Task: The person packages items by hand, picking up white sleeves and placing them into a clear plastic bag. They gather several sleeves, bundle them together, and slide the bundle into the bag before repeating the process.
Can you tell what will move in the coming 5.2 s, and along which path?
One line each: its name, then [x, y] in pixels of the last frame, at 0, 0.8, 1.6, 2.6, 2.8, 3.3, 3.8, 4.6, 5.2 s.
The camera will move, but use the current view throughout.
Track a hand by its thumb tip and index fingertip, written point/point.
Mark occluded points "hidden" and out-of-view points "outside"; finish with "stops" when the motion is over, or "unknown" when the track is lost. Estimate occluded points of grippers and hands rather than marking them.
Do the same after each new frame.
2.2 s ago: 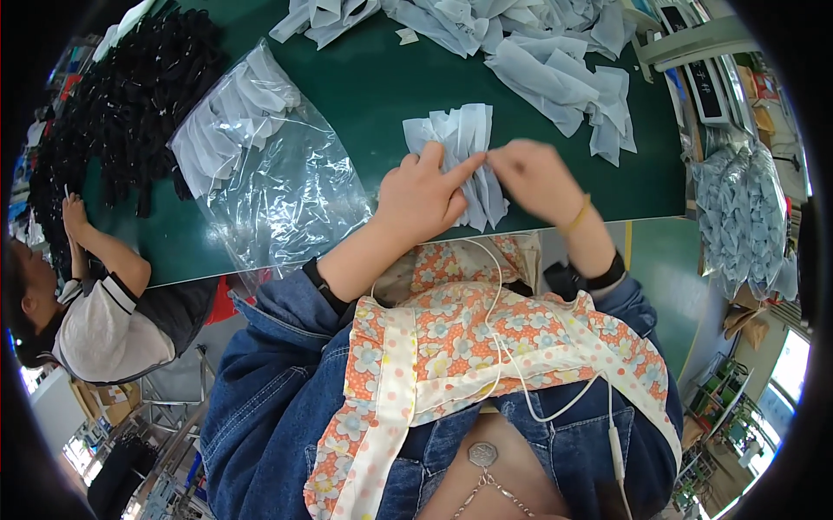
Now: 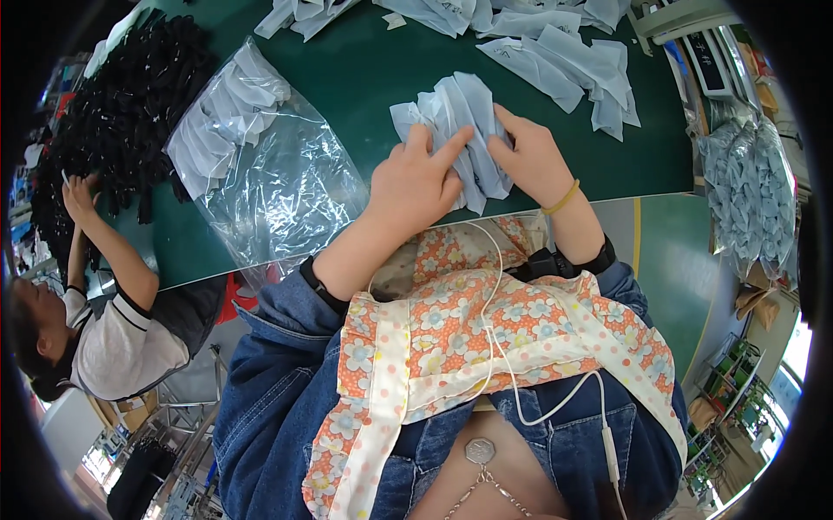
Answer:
clear plastic bag: [264, 159] [264, 159] [258, 173] [197, 183] [194, 177] [216, 163] [199, 171] [214, 147] [222, 141]
bundle of white sleeves: [453, 135] [432, 158] [453, 93] [180, 164] [172, 159] hidden hidden hidden hidden
left hand: [453, 178]/[470, 136] [416, 192]/[442, 135] [289, 233]/[290, 203] [213, 222]/[188, 189] [216, 214]/[190, 180] [269, 238]/[237, 230] [217, 243]/[207, 253] [233, 244]/[224, 254] [238, 239]/[233, 248]
right hand: [491, 144]/[490, 114] [465, 208]/[440, 141] [459, 144]/[451, 91] [173, 192]/[185, 141] [164, 188]/[172, 137] [194, 209]/[165, 186] [184, 202]/[160, 190] [191, 22]/[191, 16] [328, 61]/[303, 36]

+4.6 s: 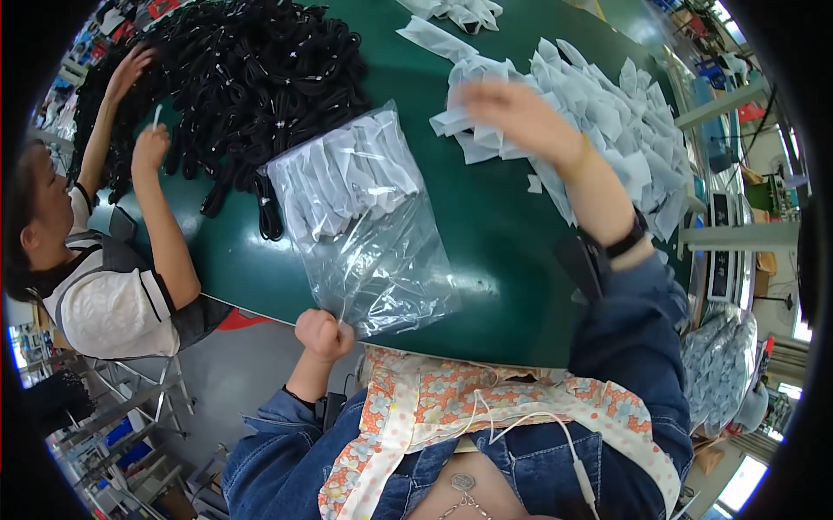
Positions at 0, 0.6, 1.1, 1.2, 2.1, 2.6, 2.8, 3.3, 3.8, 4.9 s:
clear plastic bag: [362, 224] [376, 225] [384, 253] stops
bundle of white sleeves: hidden hidden hidden hidden [489, 297] [490, 307] [499, 314] [490, 318] [495, 315] [502, 316]
white sleeve: hidden hidden hidden hidden [583, 306] [514, 318] [506, 323] [509, 324] hidden hidden
left hand: [340, 322]/[332, 330] [354, 324]/[348, 331] [499, 353]/[502, 348] [536, 319]/[538, 306] [485, 313]/[467, 295] [495, 323]/[473, 299] [498, 331]/[476, 305] [487, 336]/[479, 309] [499, 344]/[502, 312] [499, 349]/[514, 323]
right hand: [472, 132]/[464, 114] [503, 219]/[495, 184] [544, 327]/[556, 304] [529, 333]/[542, 310] [564, 317]/[588, 291] [507, 322]/[524, 292] [503, 332]/[515, 300] [503, 335]/[513, 303] [540, 344]/[536, 326] [522, 309]/[522, 279]

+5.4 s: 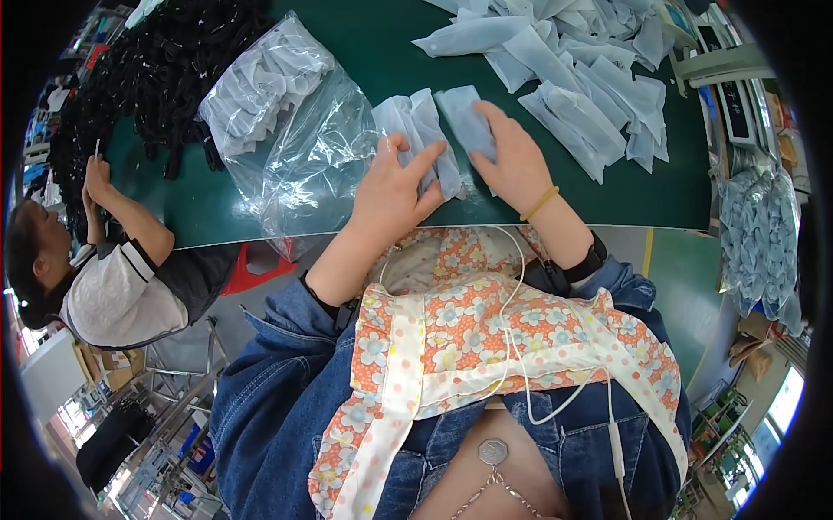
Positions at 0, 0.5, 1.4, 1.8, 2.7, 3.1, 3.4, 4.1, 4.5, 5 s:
clear plastic bag: [289, 126] [289, 126] [289, 126] [289, 126] [272, 132] [252, 105] [273, 90] [280, 122] [285, 120] [301, 132]
bundle of white sleeves: [419, 140] [415, 136] [429, 130] [408, 143] [275, 149] [230, 90] [230, 72] hidden hidden hidden
left hand: [434, 188]/[440, 148] [426, 184]/[440, 137] [410, 180]/[401, 138] [403, 207]/[409, 193] [262, 212]/[248, 190] [228, 210]/[214, 183] [228, 198]/[218, 165] [267, 75]/[259, 47] [278, 83]/[278, 50] [432, 99]/[447, 79]
right hand: [481, 144]/[482, 110] [449, 120]/[440, 99] [475, 145]/[482, 105] [441, 194]/[438, 120] [305, 209]/[295, 146] [224, 101]/[213, 66] [221, 84]/[221, 49] [437, 9]/[442, 4] [440, 27]/[458, 14] [509, 75]/[524, 44]

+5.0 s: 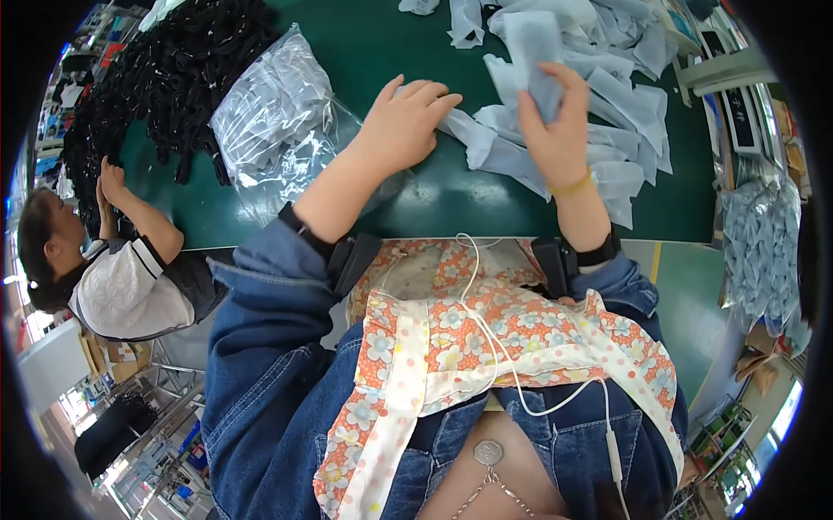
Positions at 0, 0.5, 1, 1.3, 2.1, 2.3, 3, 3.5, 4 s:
bundle of white sleeves: [466, 133] [401, 126] [453, 172] [448, 173] [452, 162] [449, 160] [459, 172] [458, 166] [460, 160]
white sleeve: [534, 58] [489, 134] [471, 190] hidden hidden hidden hidden hidden hidden
white sleeve: hidden [531, 101] [531, 101] [531, 101] [531, 101] [531, 101] [531, 101] [518, 80] [508, 137]
left hand: [436, 125]/[452, 105] [429, 141]/[424, 114] [455, 189]/[426, 144] [461, 184]/[442, 137] [449, 183]/[457, 149] [443, 175]/[435, 144] [455, 187]/[470, 164] [453, 191]/[473, 161] [454, 187]/[476, 156]
right hand: [511, 104]/[527, 73] [488, 163]/[499, 122] [475, 195]/[476, 167] [469, 199]/[459, 176] [465, 193]/[474, 151] [465, 195]/[471, 152] [518, 166]/[517, 145] [521, 108]/[533, 91] [509, 150]/[519, 127]

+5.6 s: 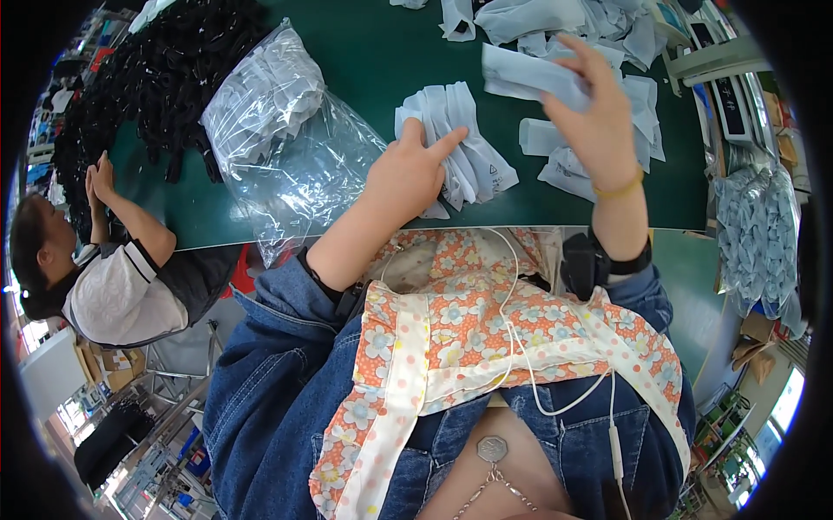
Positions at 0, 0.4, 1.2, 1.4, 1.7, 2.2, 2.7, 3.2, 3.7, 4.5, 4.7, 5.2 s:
clear plastic bag: [289, 138] [289, 138] [289, 138] [289, 138] [289, 138] [274, 158] [278, 136] [285, 129] [334, 98] stops
bundle of white sleeves: [453, 143] [458, 143] [428, 131] [432, 128] [454, 115] [316, 182] [278, 162] [294, 152] stops
bundle of white sleeves: hidden hidden hidden hidden hidden hidden hidden hidden [560, 135] [473, 121] [467, 130] [476, 123]
white sleeve: [534, 78] [514, 122] hidden hidden hidden hidden hidden hidden hidden hidden hidden hidden
left hand: [433, 168]/[462, 135] [436, 168]/[466, 135] [416, 192]/[419, 176] [417, 189]/[424, 176] [319, 237]/[310, 219] [271, 234]/[260, 220] [283, 229]/[278, 213] [275, 245]/[280, 235] [506, 172]/[524, 154] [458, 110]/[450, 99] [464, 110]/[459, 102] [481, 147]/[452, 110]
right hand: [546, 90]/[560, 40] [501, 103]/[500, 66] [455, 180]/[452, 103] [465, 180]/[438, 110] [469, 172]/[450, 97] [340, 250]/[305, 191] [262, 182]/[265, 125] [423, 198]/[405, 149] [604, 178]/[605, 151] [529, 135]/[544, 113] [528, 132]/[542, 101] [496, 147]/[507, 106]

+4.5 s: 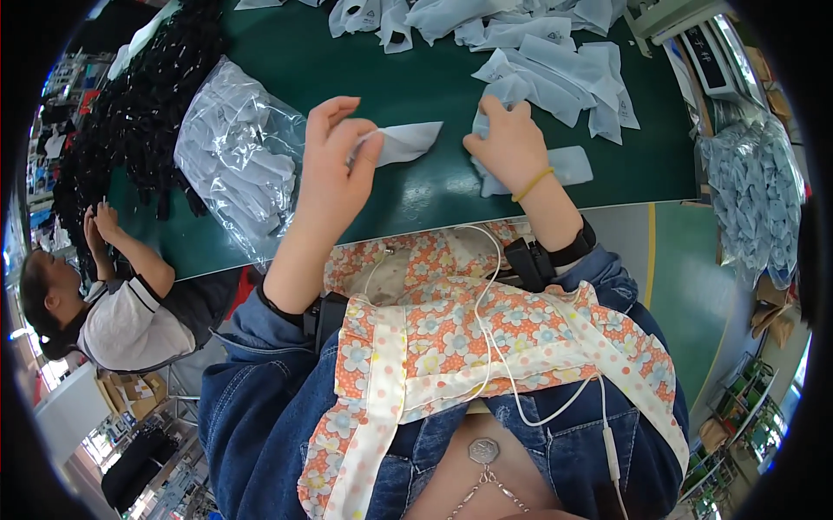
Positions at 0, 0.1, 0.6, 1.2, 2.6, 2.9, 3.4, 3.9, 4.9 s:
bundle of white sleeves: [397, 143] [396, 151] [413, 134] [415, 141] [434, 142] [429, 140] [433, 141] [429, 137] [438, 140]
white sleeve: [547, 169] [547, 169] [547, 169] [547, 169] [446, 142] [440, 138] [445, 141] hidden hidden
white sleeve: hidden hidden [520, 85] [520, 85] [519, 101] [485, 135] [500, 119] [454, 139] hidden
left hand: [377, 136]/[369, 126] [386, 132]/[382, 123] [420, 160]/[385, 126] [429, 159]/[426, 132] [440, 168]/[451, 141] [436, 166]/[446, 139] [437, 165]/[449, 138] [438, 170]/[455, 134] [436, 172]/[457, 135]
right hand: [475, 134]/[489, 106] [472, 131]/[483, 95] [437, 156]/[442, 110] [436, 160]/[429, 137] [490, 143]/[505, 119] [503, 160]/[509, 135] [496, 134]/[505, 102] [460, 155]/[457, 133] [556, 101]/[563, 79]

